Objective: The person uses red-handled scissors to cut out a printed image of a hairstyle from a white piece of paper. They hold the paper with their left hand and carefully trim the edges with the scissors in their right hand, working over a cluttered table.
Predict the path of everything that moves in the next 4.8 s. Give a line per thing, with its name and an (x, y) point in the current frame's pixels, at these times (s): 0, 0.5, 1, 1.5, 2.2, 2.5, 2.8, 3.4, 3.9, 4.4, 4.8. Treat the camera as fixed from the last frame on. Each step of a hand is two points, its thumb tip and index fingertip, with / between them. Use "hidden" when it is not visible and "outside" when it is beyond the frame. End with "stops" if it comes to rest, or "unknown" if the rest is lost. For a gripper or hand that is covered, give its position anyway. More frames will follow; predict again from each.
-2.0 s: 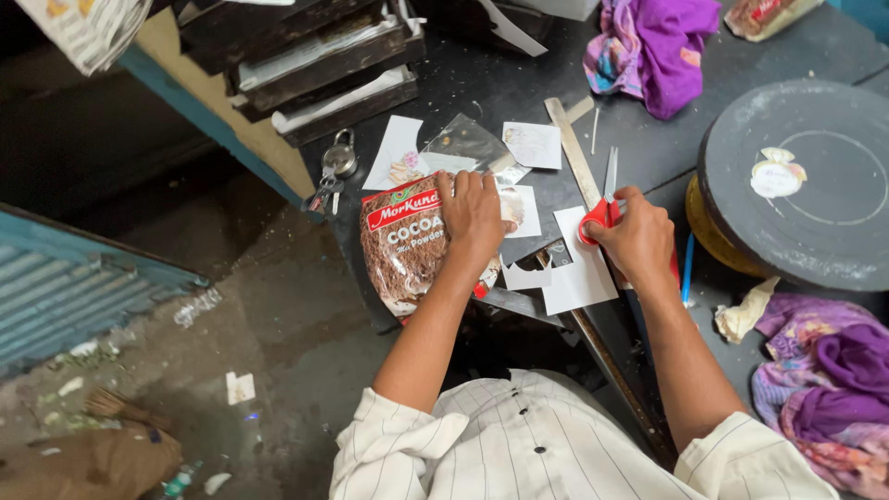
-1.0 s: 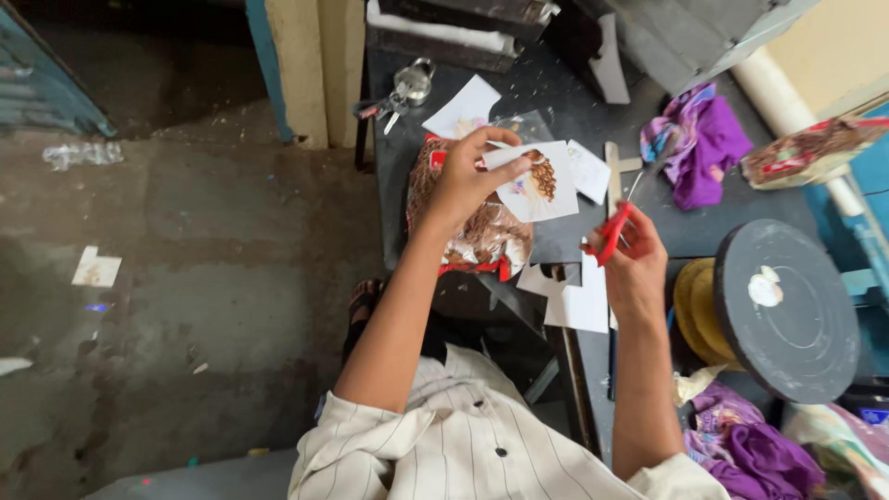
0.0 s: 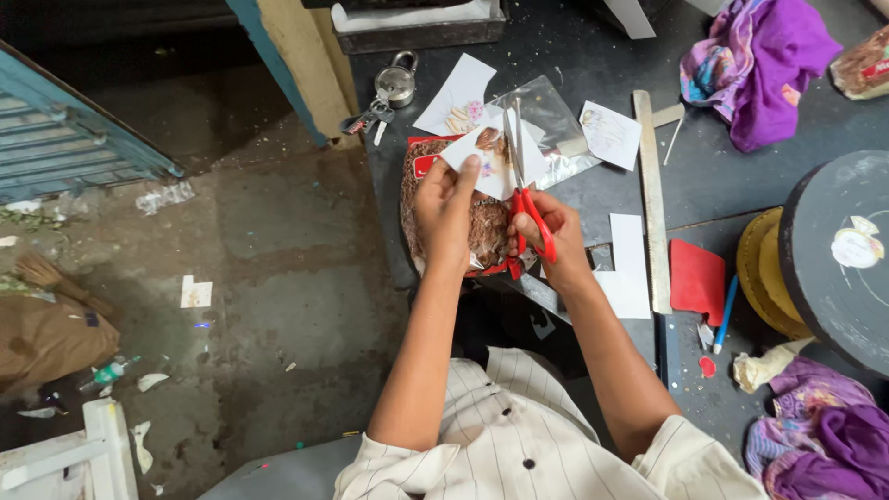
red-handled scissors: (521, 194) (541, 181) (545, 181) (541, 195) (534, 200) (531, 197) (532, 197) (534, 197) (538, 212) (543, 218) (539, 226)
white paper with printed hairstyle: (492, 156) (485, 147) (491, 141) (476, 136) (477, 134) (468, 132) (474, 132) (493, 137) (518, 143) (522, 150) (520, 166)
left hand: (471, 160)/(471, 147) (456, 158)/(466, 146) (492, 168)/(482, 146) (464, 157)/(457, 131) (496, 170)/(429, 125) (491, 164)/(443, 139) (496, 166)/(437, 135) (502, 170)/(454, 132) (514, 175)/(476, 133) (524, 181)/(483, 138) (521, 198)/(481, 151)
right hand: (517, 215)/(511, 198) (533, 204)/(523, 188) (533, 200)/(526, 186) (544, 221)/(523, 203) (543, 224)/(522, 214) (542, 224)/(524, 213) (546, 226)/(523, 209) (550, 227)/(517, 208) (556, 244)/(519, 234) (567, 254)/(522, 241) (552, 257)/(521, 246)

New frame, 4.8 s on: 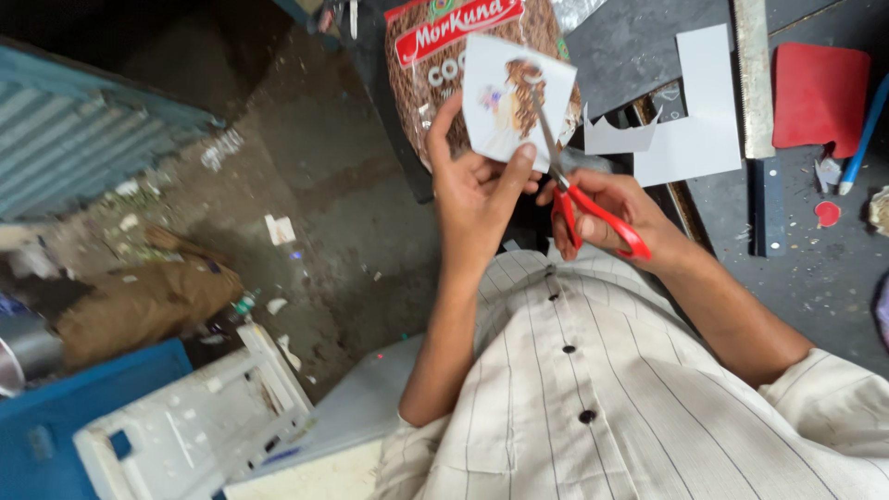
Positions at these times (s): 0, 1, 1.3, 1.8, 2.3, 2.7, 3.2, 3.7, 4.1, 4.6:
red-handled scissors: (561, 178) (556, 178) (586, 187) (654, 171) (713, 180) (780, 184) (794, 187) (787, 190) (769, 192) (758, 193)
white paper with printed hairstyle: (517, 100) (504, 95) (545, 83) (636, 60) (727, 67) (814, 56) (827, 63) stops
left hand: (526, 149)/(460, 94) (520, 154)/(449, 94) (550, 167)/(477, 79) (626, 136)/(562, 41) (701, 139)/(670, 30) (782, 141)/(748, 16) (791, 151)/(757, 31) (787, 156)/(757, 34) (773, 156)/(748, 36) (768, 153)/(754, 32)
right hand: (581, 227)/(546, 202) (571, 225)/(539, 191) (615, 246)/(560, 192) (654, 223)/(622, 186) (735, 223)/(667, 192) (784, 240)/(721, 191) (807, 252)/(737, 201) (802, 251)/(727, 199) (779, 257)/(717, 200) (759, 253)/(710, 201)

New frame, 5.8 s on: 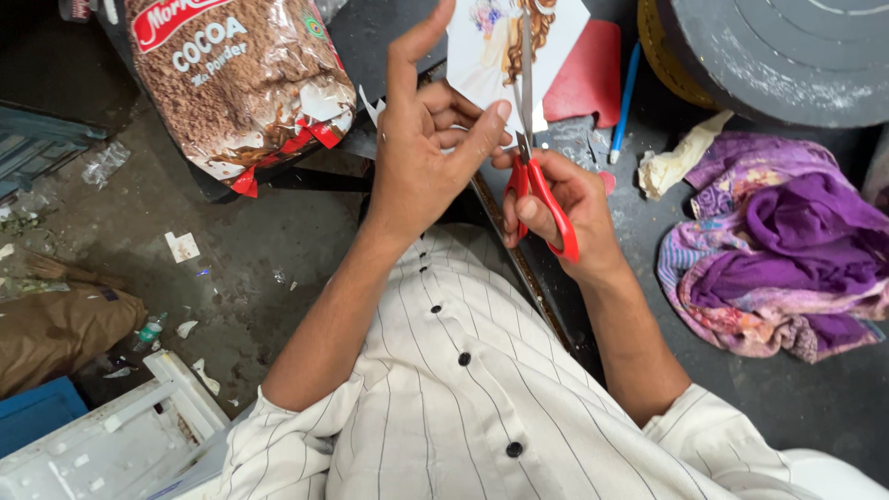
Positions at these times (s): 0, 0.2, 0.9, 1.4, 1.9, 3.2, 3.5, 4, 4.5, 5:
white paper with printed hairstyle: (511, 39) (517, 36) (513, 45) (515, 44) (510, 38) (496, 48) (510, 50) stops
left hand: (500, 110)/(437, 15) (506, 106)/(444, 11) (496, 121)/(435, 14) (495, 116)/(430, 15) (493, 117)/(429, 18) (484, 95)/(432, 14) (494, 101)/(444, 21) (494, 109)/(445, 29) stops

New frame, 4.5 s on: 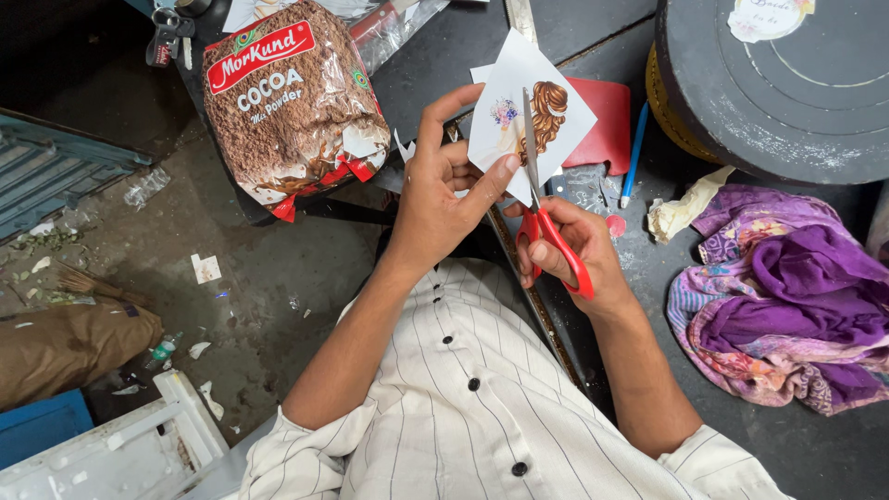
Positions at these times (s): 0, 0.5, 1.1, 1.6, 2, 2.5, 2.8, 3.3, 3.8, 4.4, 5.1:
white paper with printed hairstyle: (529, 115) (531, 113) (533, 121) (524, 125) (517, 136) (514, 146) (510, 143) (501, 143) (503, 143) (505, 135) (508, 133)
left hand: (510, 161)/(474, 90) (515, 159)/(474, 89) (519, 170)/(476, 71) (497, 151)/(472, 86) (508, 165)/(493, 138) (505, 176)/(496, 130) (504, 173)/(494, 132) (511, 176)/(499, 144) (507, 172)/(482, 127) (491, 160)/(438, 92) (484, 155)/(462, 91)
right hand: (533, 247)/(511, 216) (535, 245)/(512, 212) (545, 246)/(514, 214) (535, 257)/(509, 217) (562, 251)/(518, 213) (558, 262)/(517, 221) (555, 259)/(514, 220) (557, 250)/(515, 222) (550, 246)/(508, 211) (534, 252)/(506, 210) (530, 261)/(501, 224)

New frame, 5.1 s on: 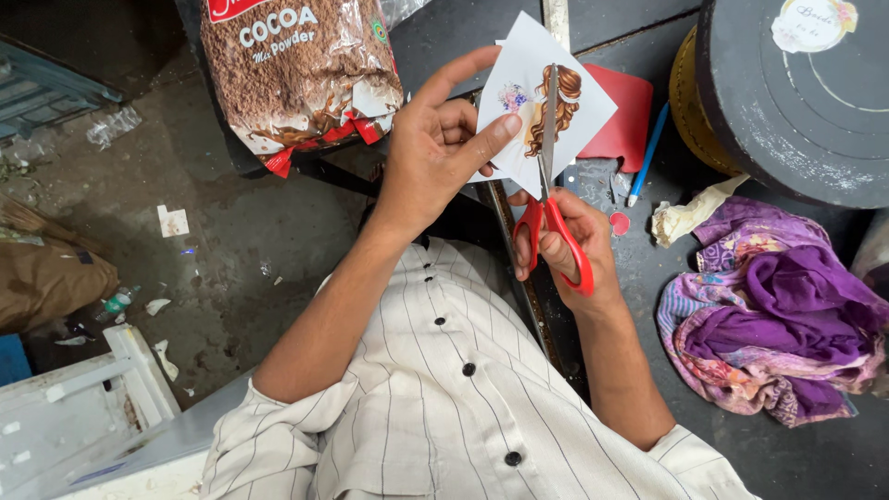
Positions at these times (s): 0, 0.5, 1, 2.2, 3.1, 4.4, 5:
red-handled scissors: (545, 192) (545, 193) (541, 198) (418, 113) (319, 12) (343, 23) (340, 33)
white paper with printed hairstyle: (540, 104) (542, 107) (534, 109) (355, 21) outside outside outside
left hand: (513, 125)/(496, 53) (515, 129)/(502, 48) (508, 133)/(493, 53) (335, 55)/outside (266, 6)/outside (284, 21)/outside (265, 12)/outside
right hand: (548, 241)/(515, 202) (560, 244)/(515, 200) (562, 246)/(512, 200) (409, 156)/(408, 122) (324, 18)/(326, 46) (359, 40)/(349, 55) (354, 64)/(350, 67)

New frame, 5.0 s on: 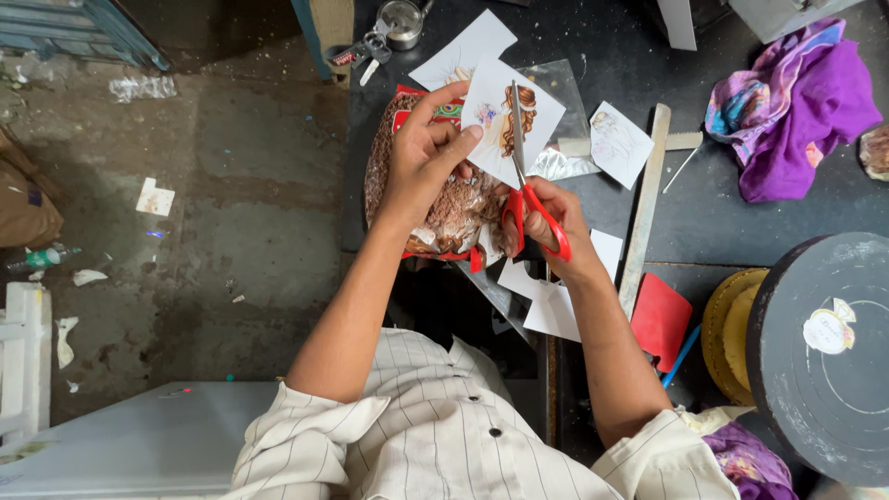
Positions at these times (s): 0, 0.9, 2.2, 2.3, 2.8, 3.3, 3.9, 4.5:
red-handled scissors: (521, 182) (535, 180) (539, 166) (536, 166) (539, 161) (534, 160) (536, 162) (528, 166)
left hand: (477, 135)/(467, 89) (493, 158)/(497, 142) (505, 154)/(494, 138) (496, 148)/(478, 119) (499, 147)/(470, 110) (496, 147)/(466, 113) (496, 148)/(470, 114) (481, 132)/(464, 94)
right hand: (533, 220)/(498, 196) (557, 214)/(509, 189) (549, 201)/(514, 179) (544, 202)/(511, 178) (555, 194)/(512, 176) (545, 197)/(508, 173) (544, 204)/(506, 175) (529, 215)/(503, 170)

